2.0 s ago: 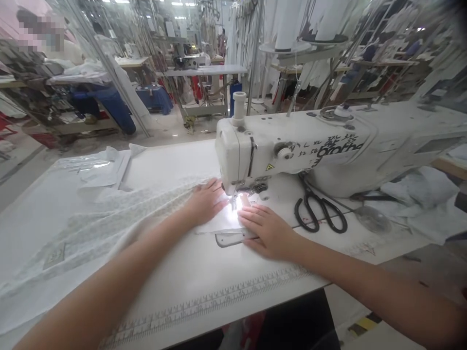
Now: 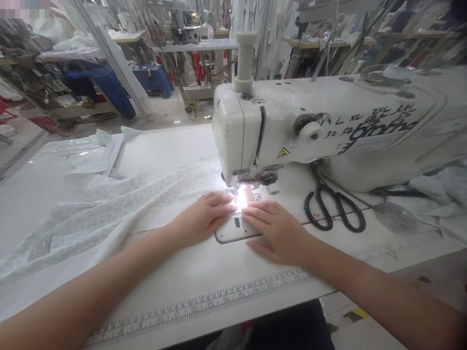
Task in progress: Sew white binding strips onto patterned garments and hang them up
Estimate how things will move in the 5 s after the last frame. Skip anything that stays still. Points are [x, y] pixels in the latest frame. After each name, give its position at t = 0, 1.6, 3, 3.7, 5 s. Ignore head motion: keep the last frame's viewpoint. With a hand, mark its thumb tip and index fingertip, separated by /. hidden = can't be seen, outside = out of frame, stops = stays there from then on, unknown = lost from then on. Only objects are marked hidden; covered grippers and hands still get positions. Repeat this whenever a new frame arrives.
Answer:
white patterned garment with sewn binding: [102, 216] hidden [21, 324] [33, 309] outside
black scissors: [332, 203] [263, 289] [274, 283] [339, 200] [339, 200]
right hand: [249, 244]/[240, 218] [270, 346]/[274, 309] [282, 316]/[299, 298] [300, 264]/[291, 240] outside

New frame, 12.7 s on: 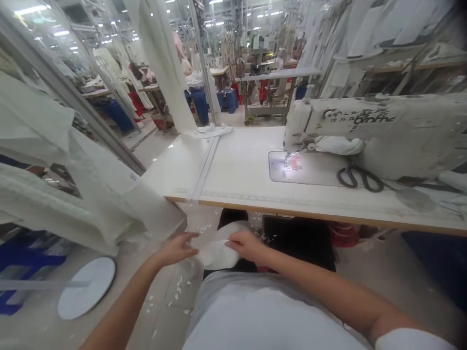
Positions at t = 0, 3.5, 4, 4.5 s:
white leopard-patterned garment panel: [217, 248] [252, 179] stops

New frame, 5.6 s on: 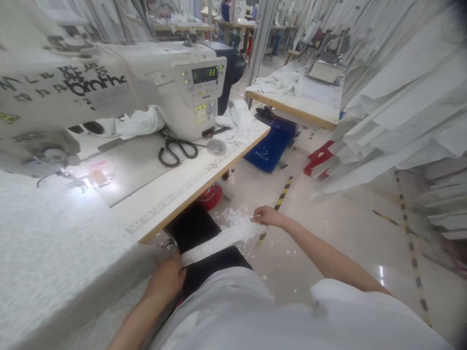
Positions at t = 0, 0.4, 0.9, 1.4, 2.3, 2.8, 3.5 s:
white leopard-patterned garment panel: [51, 258] [51, 258] [51, 258] [51, 258] [51, 258] [51, 258] [32, 301]
white binding strip: [217, 243] [216, 227] [220, 241] [132, 280] [115, 249] [120, 260] [118, 255]
left hand: [186, 266]/[184, 248] [206, 254]/[209, 239] [221, 264]/[214, 235] [113, 296]/[134, 289] [64, 208]/[70, 211] [63, 210]/[71, 213] [64, 209]/[66, 200]
right hand: [250, 216]/[257, 221] [229, 225]/[231, 225] [236, 242]/[242, 241] [192, 259]/[188, 254] [134, 290]/[135, 293] [151, 299]/[161, 302] [149, 287]/[162, 293]

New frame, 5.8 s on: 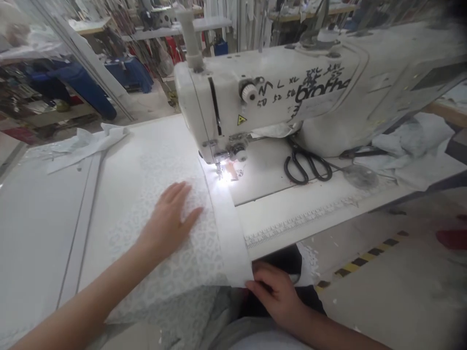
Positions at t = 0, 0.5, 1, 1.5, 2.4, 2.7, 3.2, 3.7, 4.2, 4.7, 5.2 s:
white leopard-patterned garment panel: [175, 248] [172, 243] [163, 221] [162, 220] [163, 219] [165, 232] [159, 220] [163, 231] [166, 232] [168, 234] [161, 240]
white binding strip: [231, 233] [232, 237] [232, 238] [235, 242] [228, 229] [230, 232] [227, 224] [235, 248] [238, 252] [238, 250] [238, 255]
left hand: [199, 206]/[191, 186] [178, 197]/[173, 182] [219, 221]/[223, 204] [229, 235]/[233, 217] [224, 220]/[225, 200] [216, 196]/[218, 179] [228, 282]/[243, 244] [238, 321]/[251, 314] [245, 331]/[261, 328] [251, 332]/[262, 327] [227, 255]/[229, 233]
right hand: [249, 281]/[253, 296] [249, 282]/[256, 298] [244, 283]/[252, 300] [251, 281]/[257, 292] [242, 242]/[238, 253] [235, 211]/[229, 221] [272, 283]/[254, 284] [253, 316]/[255, 313] [264, 321]/[271, 333] [275, 315]/[270, 314] [267, 314]/[260, 329]

